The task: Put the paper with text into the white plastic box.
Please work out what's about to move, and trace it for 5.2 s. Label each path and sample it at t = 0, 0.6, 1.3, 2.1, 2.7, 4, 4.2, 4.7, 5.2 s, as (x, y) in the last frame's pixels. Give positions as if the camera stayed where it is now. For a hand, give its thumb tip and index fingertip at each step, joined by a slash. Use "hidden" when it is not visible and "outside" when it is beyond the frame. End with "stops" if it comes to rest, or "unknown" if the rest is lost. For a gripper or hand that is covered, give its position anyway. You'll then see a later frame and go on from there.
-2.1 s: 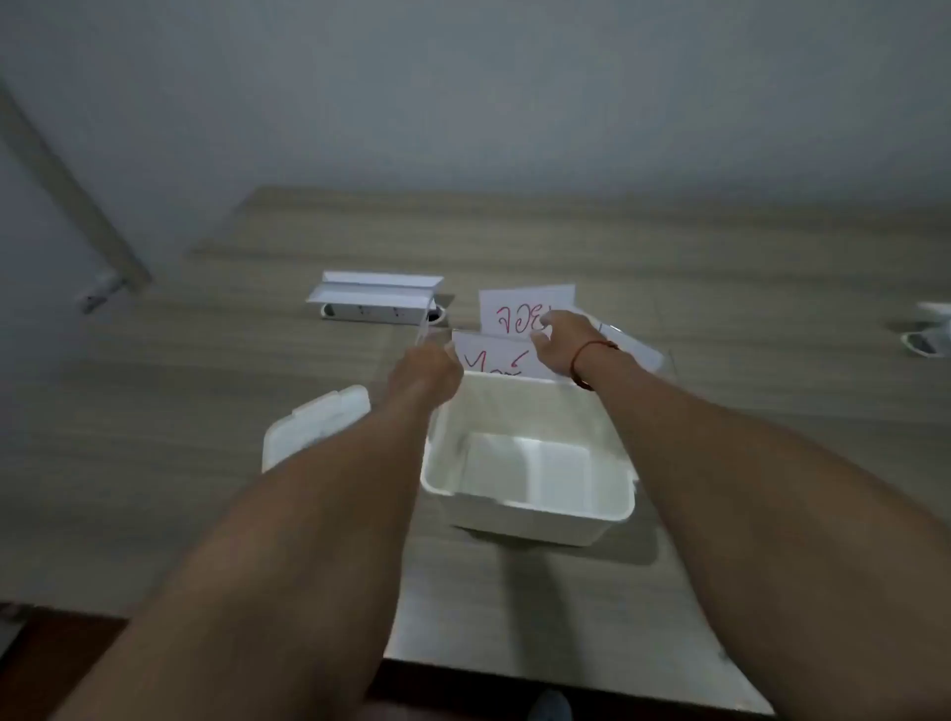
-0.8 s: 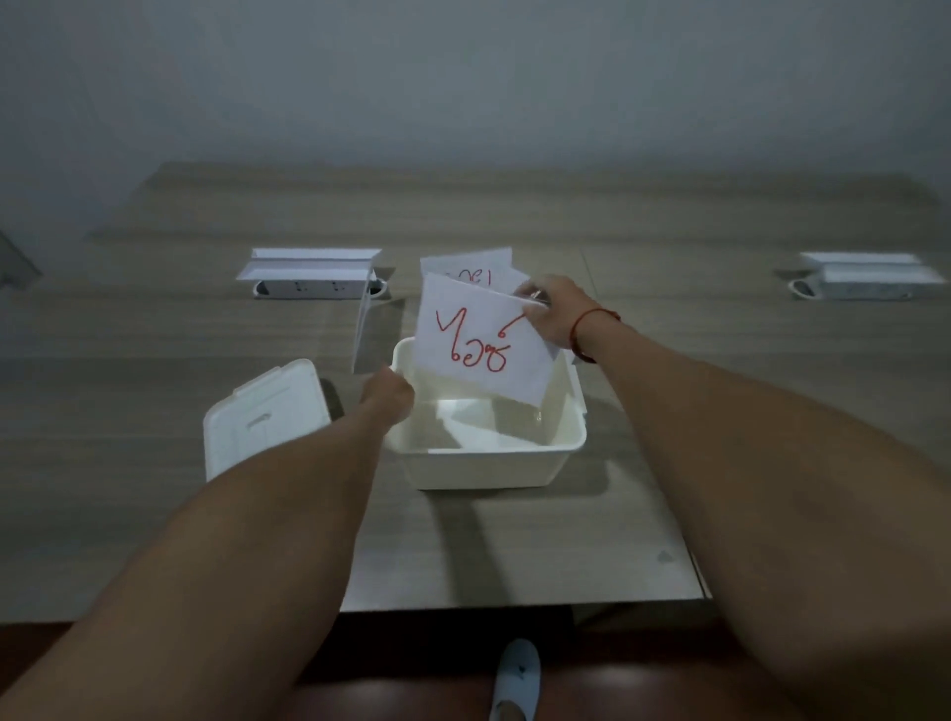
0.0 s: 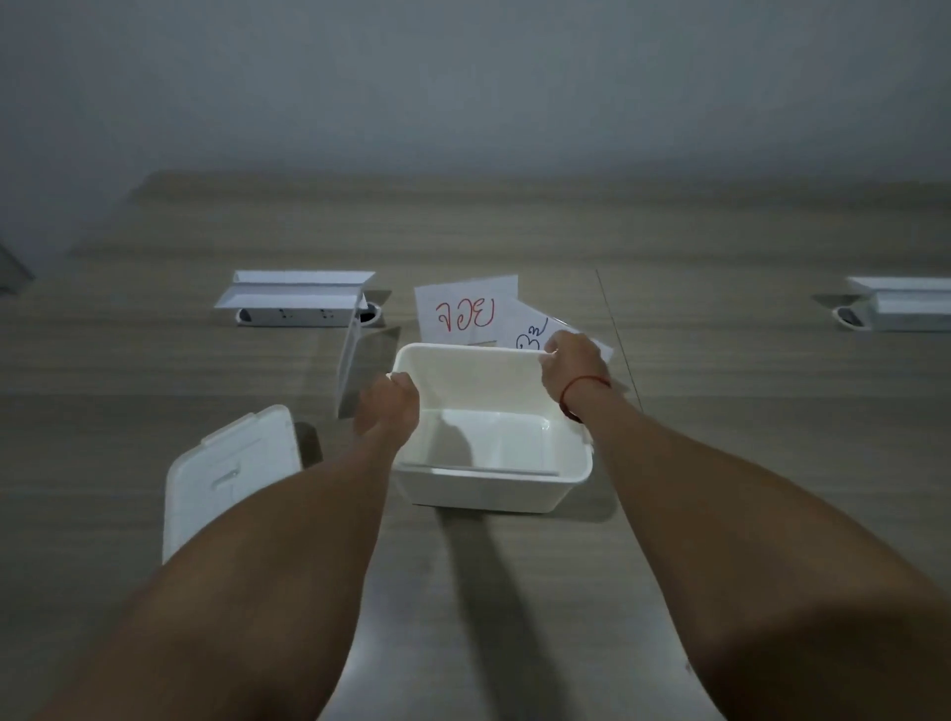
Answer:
white paper card with dark blue text: (541, 333) (535, 316) (518, 362) (475, 425) (475, 425) (475, 425) hidden hidden hidden
white paper card with red text จอย: (467, 312) (467, 312) (467, 312) (467, 312) (463, 295) (481, 354) (466, 396) (456, 396) (456, 396)
white paper card with red handwriting: (349, 357) (349, 357) (349, 357) (349, 357) (349, 357) (349, 357) (349, 357) (353, 315) (360, 326)
left hand: (392, 376)/(395, 395) (403, 345)/(397, 370) (394, 404)/(392, 400) (385, 400)/(381, 395) (403, 319)/(404, 344) (392, 377)/(386, 370) (390, 372)/(385, 370) (359, 319)/(339, 319) (348, 339)/(340, 337)
right hand: (549, 352)/(551, 349) (567, 323)/(563, 320) (539, 301)/(528, 308) (468, 417)/(482, 431) (477, 294)/(479, 281) (496, 322)/(491, 321) (483, 391)/(479, 399) (474, 319)/(466, 311) (460, 305)/(452, 310)

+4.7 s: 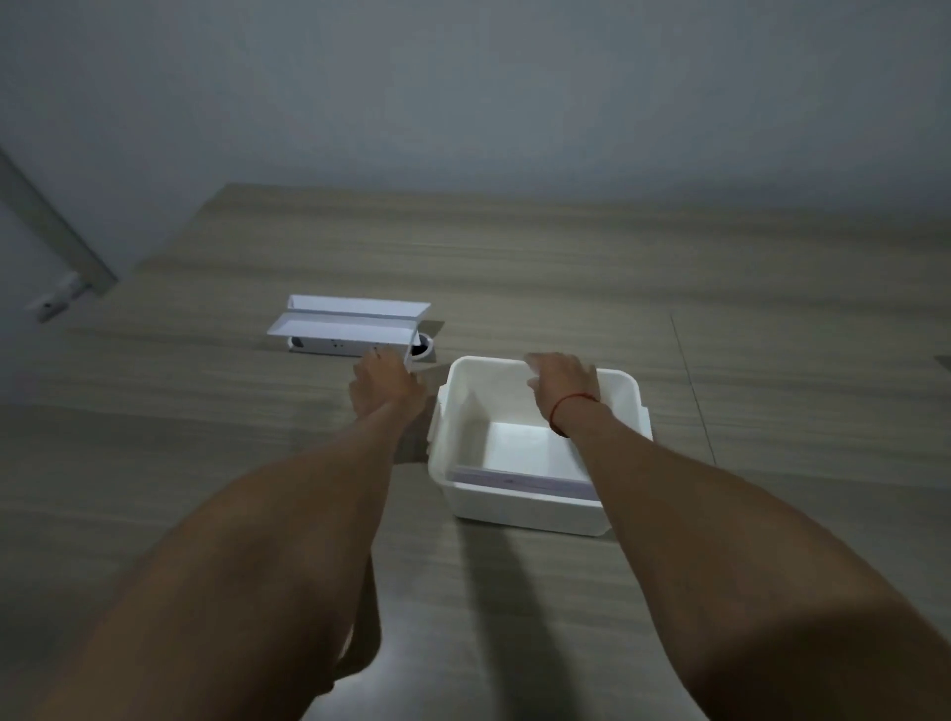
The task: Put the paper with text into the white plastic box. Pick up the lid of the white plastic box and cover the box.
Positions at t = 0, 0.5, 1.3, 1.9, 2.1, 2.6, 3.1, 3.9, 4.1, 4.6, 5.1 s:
white paper card with red handwriting: (407, 361) (413, 373) (534, 423) (541, 470) (504, 473) (504, 473) (504, 473) (504, 473) (504, 473) (504, 473) hidden
white plastic lid with handle: (268, 511) (268, 511) (268, 511) (268, 511) (268, 511) (268, 511) (279, 581) (232, 331) (315, 342) (497, 370) (538, 407)
left hand: (414, 368)/(392, 365) (399, 386)/(392, 381) (509, 399)/(514, 401) (498, 453)/(494, 480) (494, 431)/(482, 418) (221, 481)/(210, 486) (224, 573)/(212, 590) (155, 372)/(200, 363) (244, 413)/(282, 372) (387, 362)/(376, 386) (442, 388)/(420, 404)
right hand: (538, 374)/(528, 363) (522, 357)/(512, 360) (637, 468)/(641, 453) (643, 465)/(642, 450) (616, 451)/(623, 433) (319, 438)/(345, 423) (305, 524)/(346, 508) (312, 212)/(324, 273) (329, 321)/(370, 311) (569, 335)/(589, 336) (639, 387)/(647, 392)

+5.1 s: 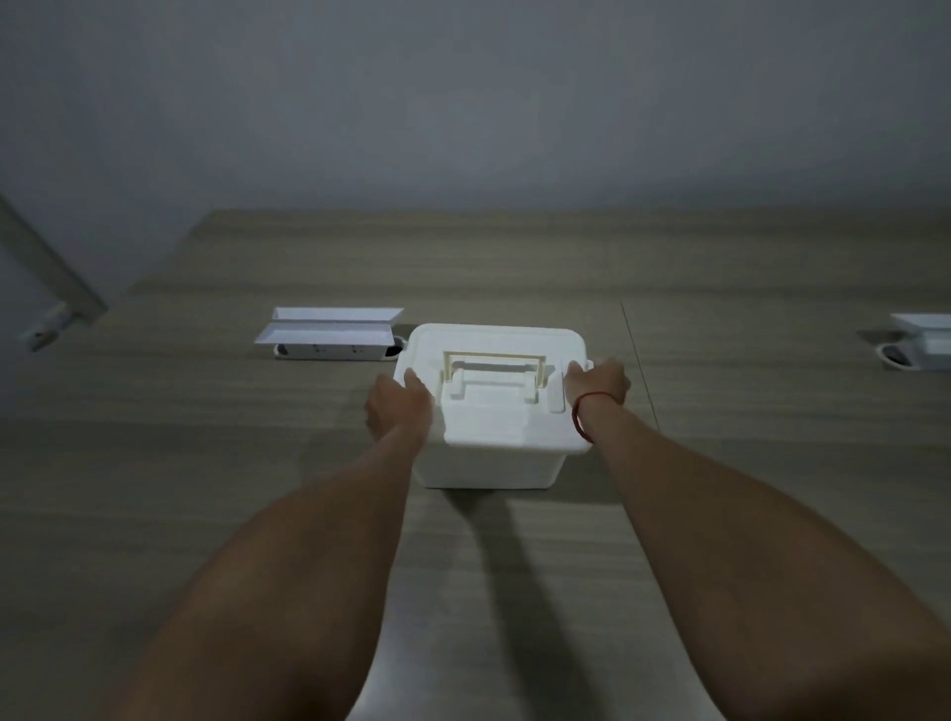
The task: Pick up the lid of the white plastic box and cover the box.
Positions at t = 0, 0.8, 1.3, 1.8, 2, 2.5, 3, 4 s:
left hand: (407, 373)/(390, 390) (400, 388)/(389, 407) (405, 383)/(394, 404) (409, 371)/(378, 390) (409, 372)/(392, 389) (406, 373)/(405, 380) (404, 371)/(401, 371) (448, 384)/(391, 374)
right hand: (576, 364)/(586, 369) (556, 379)/(571, 374) (553, 376)/(574, 391) (544, 370)/(563, 391) (551, 369)/(563, 393) (548, 371)/(582, 392) (566, 374)/(582, 389) (532, 383)/(571, 385)

